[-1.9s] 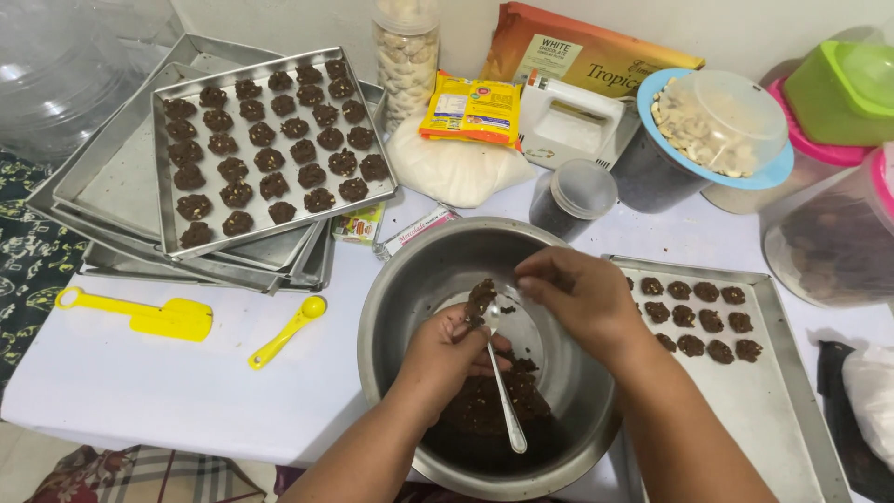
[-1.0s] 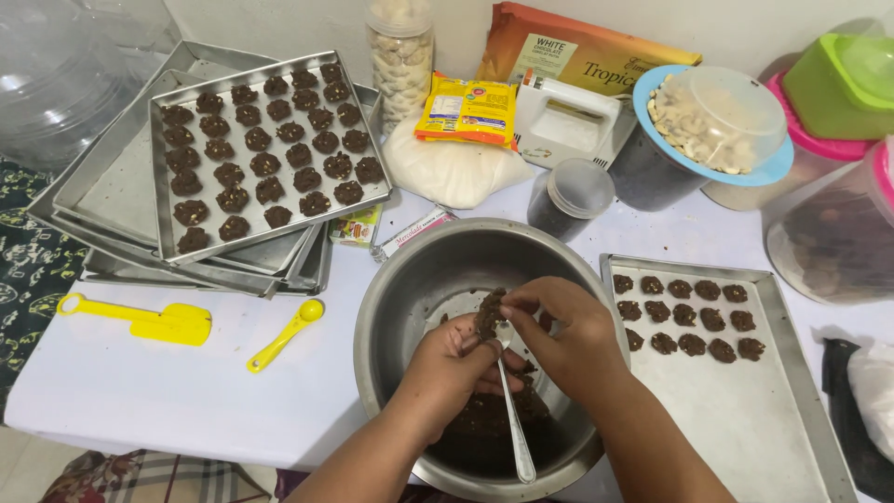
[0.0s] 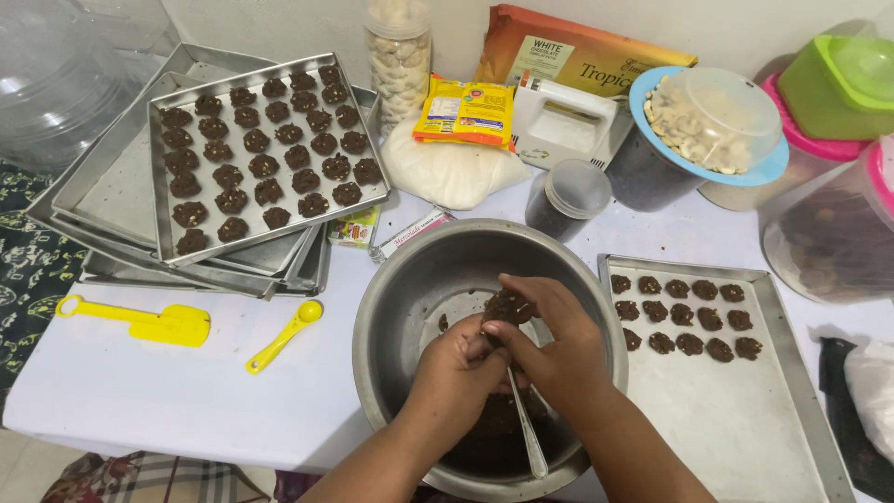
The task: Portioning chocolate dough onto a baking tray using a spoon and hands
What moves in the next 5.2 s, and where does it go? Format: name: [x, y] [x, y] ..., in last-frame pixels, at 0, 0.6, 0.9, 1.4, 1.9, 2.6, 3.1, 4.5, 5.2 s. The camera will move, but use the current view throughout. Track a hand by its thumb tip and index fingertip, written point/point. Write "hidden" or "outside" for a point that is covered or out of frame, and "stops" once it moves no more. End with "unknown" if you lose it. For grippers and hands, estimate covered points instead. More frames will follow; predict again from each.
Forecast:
metal spoon: [518, 397] [515, 400] [483, 375] [454, 358] [453, 361] [457, 359] [455, 360] [453, 365] [440, 368]
small chocolate dough portion: [506, 306] [512, 301] [537, 292] [507, 321] [508, 325] [512, 326] [510, 335] [515, 321] [595, 321]
left hand: [509, 350]/[525, 313] [508, 356]/[517, 345] [483, 337]/[490, 323] [491, 304]/[469, 304] [493, 320]/[472, 314] [503, 336]/[479, 302] [503, 329]/[482, 318] [492, 318]/[471, 311] [471, 323]/[457, 311]
right hand: [494, 323]/[504, 283] [504, 312]/[515, 272] [519, 308]/[526, 267] [518, 331]/[503, 294] [519, 331]/[509, 304] [513, 321]/[505, 296] [515, 347]/[507, 296] [522, 340]/[513, 302] [598, 336]/[587, 302]

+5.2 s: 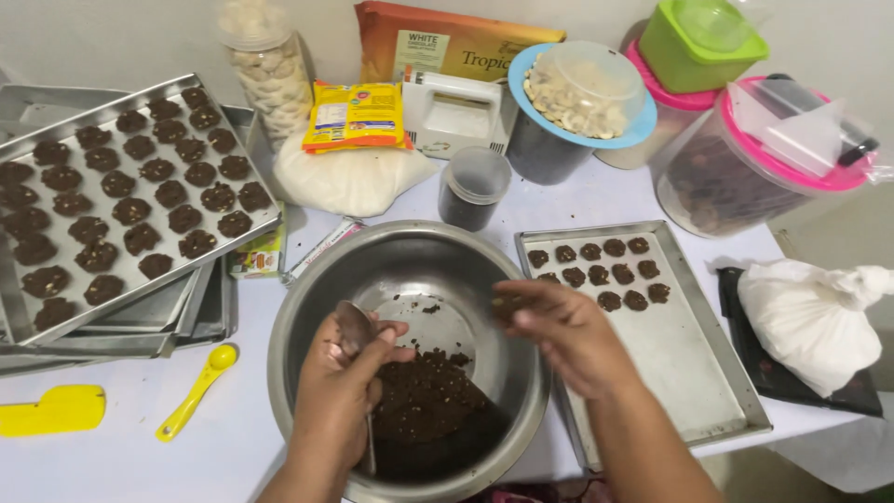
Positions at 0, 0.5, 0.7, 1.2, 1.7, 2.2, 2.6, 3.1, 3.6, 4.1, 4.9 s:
small chocolate dough portion: [511, 306] [579, 335] [565, 336] [556, 332] stops
left hand: [390, 335]/[373, 326] [393, 330]/[368, 343] [395, 333]/[373, 345] [394, 331]/[375, 340] [394, 329]/[372, 342] [394, 330]/[376, 343] [391, 328]/[377, 332] [394, 327]/[378, 338] [397, 327]/[378, 337] [396, 327]/[377, 341] [397, 328]/[383, 332]
right hand: [516, 320]/[501, 289] [586, 347]/[579, 320] [573, 343]/[568, 323] [565, 338]/[564, 317] [561, 345]/[563, 323] [582, 271]/[573, 256] [551, 263]/[535, 243] [538, 263]/[533, 246] [556, 288]/[551, 268] [546, 289]/[541, 276] [561, 320]/[553, 305]

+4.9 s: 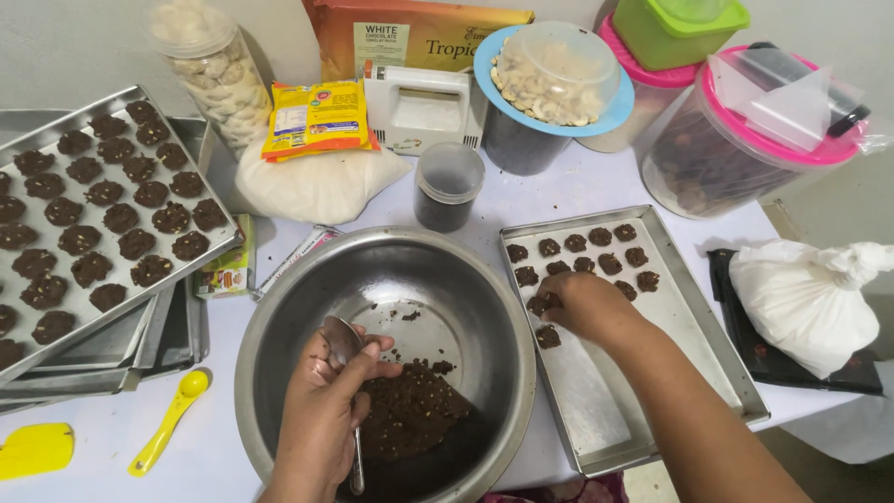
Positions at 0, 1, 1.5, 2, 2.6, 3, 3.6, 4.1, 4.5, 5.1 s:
right hand: [549, 319]/[541, 303] [556, 352]/[546, 321] [550, 339]/[541, 320] [560, 253]/[549, 234] [550, 254]/[544, 233] [567, 281]/[555, 258] [555, 282]/[552, 257] [578, 308]/[567, 289] [568, 308]/[560, 290] [610, 286]/[599, 279]

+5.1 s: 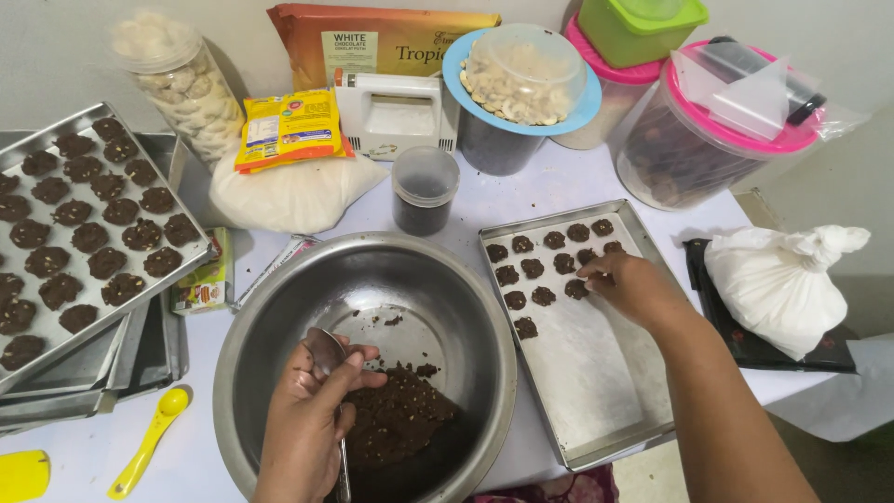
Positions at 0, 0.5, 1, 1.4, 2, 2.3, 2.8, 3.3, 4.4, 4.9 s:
right hand: [591, 283]/[581, 276] [584, 301]/[571, 279] [563, 250]/[563, 231] [557, 248]/[557, 235] [564, 243]/[562, 231] [570, 270]/[568, 253] [563, 274]/[561, 256] [571, 264]/[565, 240] [598, 243]/[586, 226] [594, 270]/[589, 254]

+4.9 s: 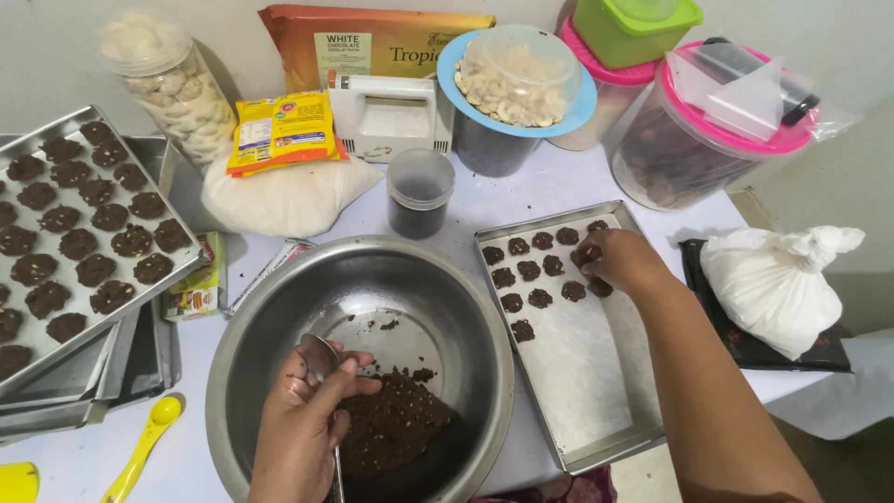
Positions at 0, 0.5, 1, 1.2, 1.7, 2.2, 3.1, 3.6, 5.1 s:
right hand: [589, 271]/[584, 256] [578, 271]/[577, 251] [585, 307]/[574, 281] [578, 304]/[567, 286] [574, 300]/[563, 278] [605, 300]/[599, 277] [603, 276]/[596, 259] [603, 236]/[602, 221] [618, 244]/[619, 241]

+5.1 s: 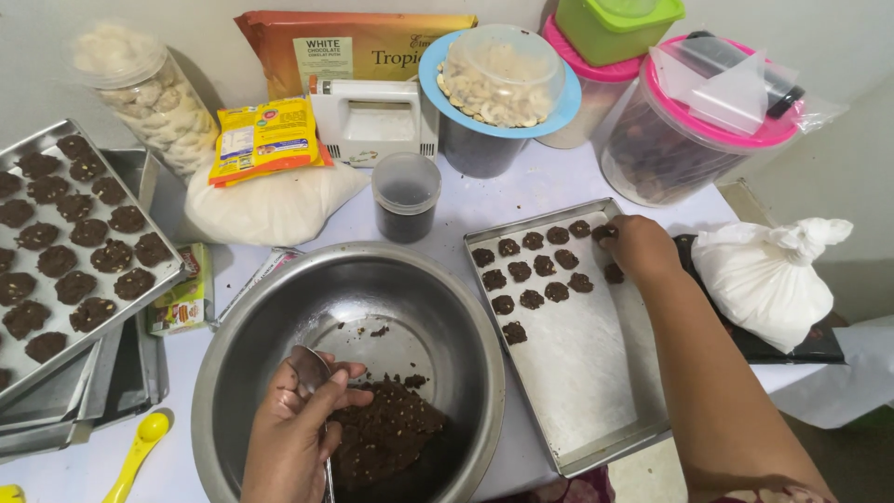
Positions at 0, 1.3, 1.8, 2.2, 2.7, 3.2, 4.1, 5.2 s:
metal spoon: [324, 432] [326, 434] [325, 434] [327, 432] [365, 382] [442, 332] [441, 350] [481, 325]
large mass of chocolate dough: [384, 429] [384, 429] [384, 429] [384, 429] [384, 429] [385, 448] [360, 391] [338, 388]
small chocolate dough portion: [613, 274] [617, 270] [599, 249] [587, 258] stops
left hand: [341, 373]/[333, 368] [345, 373]/[336, 367] [343, 374]/[334, 367] [347, 366]/[330, 366] [337, 334]/[350, 316] [392, 501]/[408, 406] [375, 378]/[355, 338] [355, 437]/[314, 330]
right hand: [609, 242]/[610, 239] [618, 288]/[611, 265] [591, 258]/[596, 248] [598, 243]/[609, 227] [353, 417]/[348, 395] [430, 330]/[417, 317] [427, 347]/[413, 331] [466, 326]/[445, 305]

